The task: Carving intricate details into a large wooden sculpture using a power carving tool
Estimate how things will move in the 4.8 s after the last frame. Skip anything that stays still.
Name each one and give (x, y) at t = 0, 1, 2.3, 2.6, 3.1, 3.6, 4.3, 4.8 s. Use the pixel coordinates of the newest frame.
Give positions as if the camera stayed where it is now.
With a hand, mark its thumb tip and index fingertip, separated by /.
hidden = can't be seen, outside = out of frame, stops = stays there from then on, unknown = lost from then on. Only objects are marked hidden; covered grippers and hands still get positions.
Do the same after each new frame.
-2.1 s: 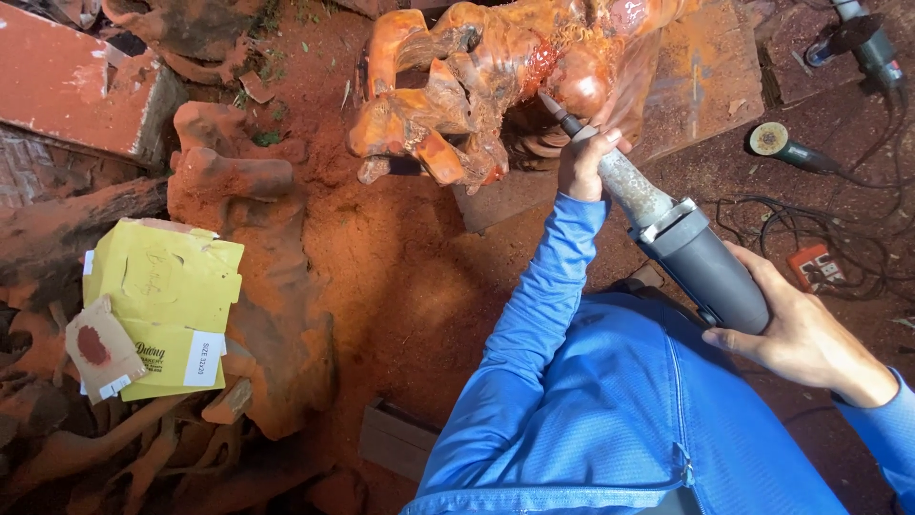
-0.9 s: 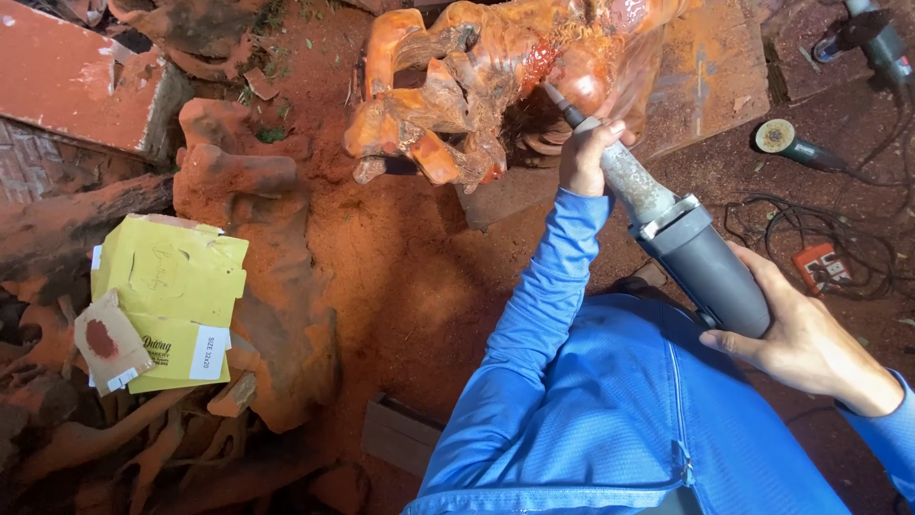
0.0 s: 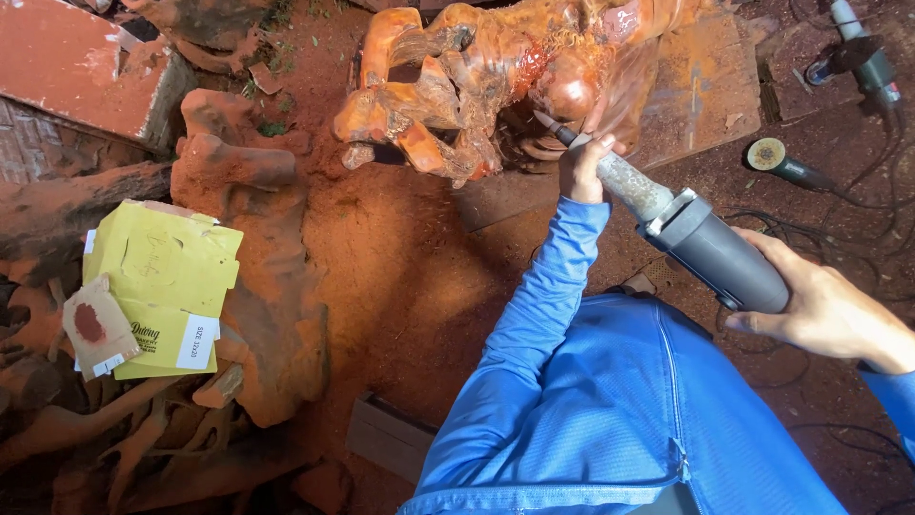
grey and black die grinder carving tool: (678, 222) (651, 221) (678, 248) (724, 277) (652, 306) (503, 310) (474, 312) (439, 312)
left hand: (606, 140)/(620, 151) (586, 132)/(597, 126) (653, 146)/(652, 150) (699, 192)/(698, 181) (621, 218)/(610, 216) (520, 230)/(478, 199) (525, 247)/(505, 216) (490, 241)/(476, 189)
right hand: (731, 326)/(730, 231) (696, 334)/(715, 235) (697, 348)/(715, 258) (756, 363)/(744, 293) (688, 387)/(666, 340) (502, 376)/(501, 353) (431, 389)/(449, 363) (393, 392)/(418, 354)

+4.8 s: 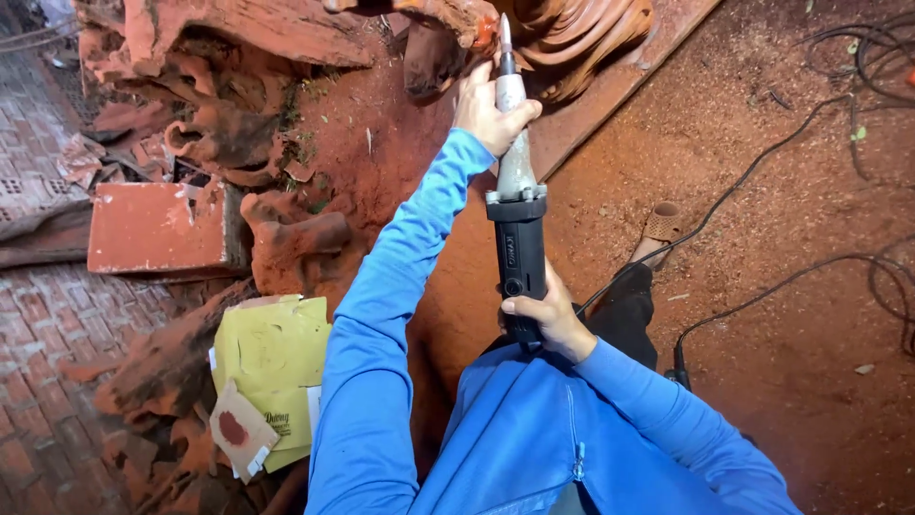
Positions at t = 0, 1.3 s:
grey and black die grinder carving tool: (516, 207) (657, 191)
left hand: (537, 106)/(499, 71) (665, 95)/(644, 90)
right hand: (502, 304)/(514, 259) (653, 289)/(679, 226)

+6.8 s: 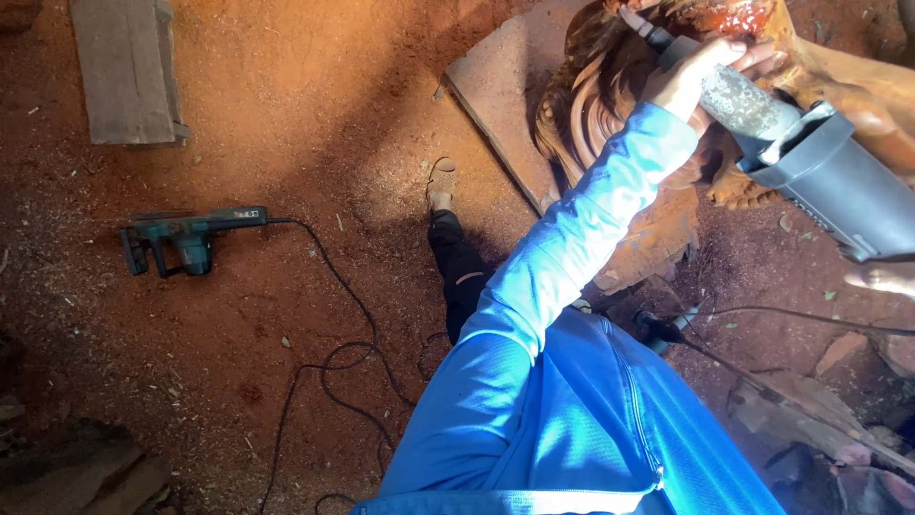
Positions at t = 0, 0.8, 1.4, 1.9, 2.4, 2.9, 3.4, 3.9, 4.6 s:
grey and black die grinder carving tool: (793, 150) (644, 202) (639, 199) (657, 206) (663, 223) (613, 212) (604, 205) (626, 209) (649, 217)
left hand: (742, 44)/(762, 46) (674, 74)/(699, 49) (665, 76)/(685, 60) (675, 76)/(691, 79) (696, 94)/(713, 82) (628, 100)/(617, 123) (631, 87)/(659, 85) (645, 91)/(689, 78) (662, 95)/(704, 78)

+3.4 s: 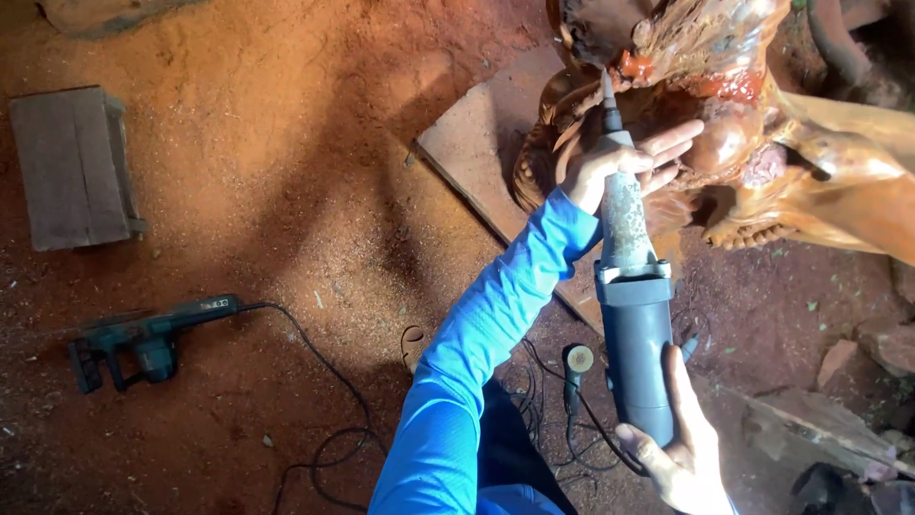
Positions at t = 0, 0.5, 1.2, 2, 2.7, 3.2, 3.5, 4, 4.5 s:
grey and black die grinder carving tool: (633, 283) (656, 283) (680, 288) (652, 286) (663, 284) (677, 286) stops
left hand: (644, 162)/(670, 156) (658, 164)/(702, 148) (676, 166)/(716, 146) (653, 169)/(650, 181) (661, 164)/(691, 155) (674, 168)/(712, 157) (675, 169)/(694, 171) (677, 167)/(701, 165) (678, 169)/(704, 161)
right hand: (624, 430)/(674, 351) (663, 432)/(707, 349) (696, 430)/(733, 348) (656, 428)/(699, 351) (667, 426)/(710, 345) (685, 425)/(725, 346) (685, 425)/(725, 345) (682, 427)/(723, 348) (673, 426)/(718, 351)

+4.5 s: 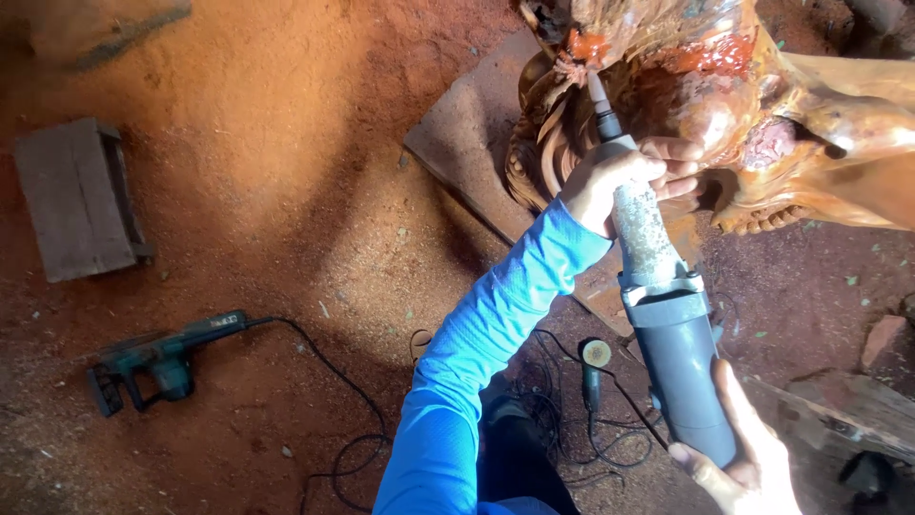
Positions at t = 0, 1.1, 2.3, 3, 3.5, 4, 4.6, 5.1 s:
grey and black die grinder carving tool: (663, 299) (557, 301) (552, 300) (554, 292) (528, 300) (535, 285) (536, 269) (532, 271)
left hand: (657, 166)/(687, 155) (613, 179)/(581, 158) (595, 185)/(564, 186) (603, 171)/(571, 170) (566, 185)/(545, 149) (593, 188)/(588, 120) (587, 172)/(579, 141) (584, 176)/(571, 150)
right hand: (675, 451)/(723, 365) (548, 435)/(551, 339) (551, 438)/(556, 332) (546, 433)/(554, 329) (520, 438)/(543, 332) (499, 387)/(546, 310) (499, 370)/(546, 299) (495, 367)/(542, 299)

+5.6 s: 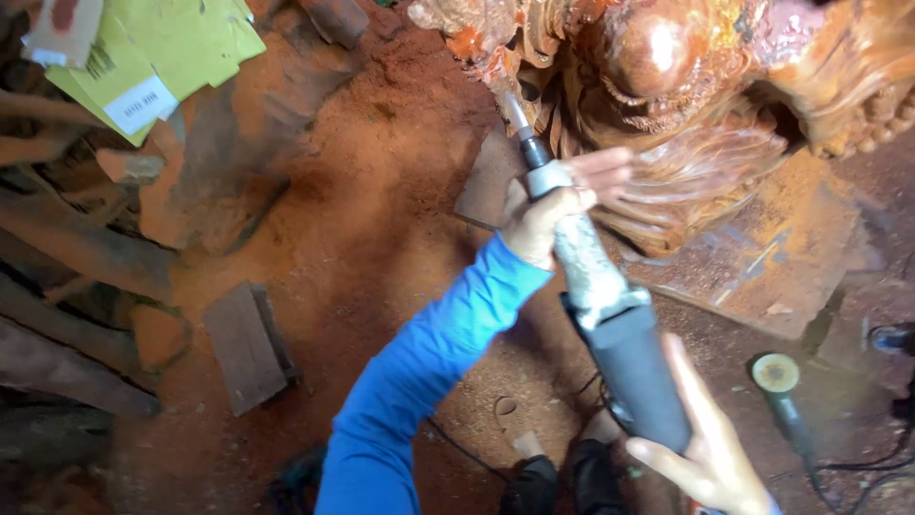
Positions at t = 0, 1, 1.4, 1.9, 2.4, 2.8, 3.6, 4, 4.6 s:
grey and black die grinder carving tool: (610, 312) (666, 312) (610, 244) (478, 205) (560, 254) (594, 250) (630, 276) (599, 258) (571, 240)
left hand: (584, 197)/(614, 155) (584, 204)/(607, 201) (492, 174)/(499, 166) (378, 148)/(389, 142) (477, 185)/(487, 166) (507, 170)/(512, 162) (585, 178)/(582, 180) (588, 169)/(581, 182) (547, 164)/(557, 100)
right hand: (632, 447)/(671, 347) (750, 457)/(756, 368) (744, 347)/(726, 254) (616, 298)/(590, 205) (664, 347)/(644, 274) (695, 360)/(680, 280) (686, 366)/(699, 302) (609, 350)/(653, 292) (587, 310)/(618, 274)

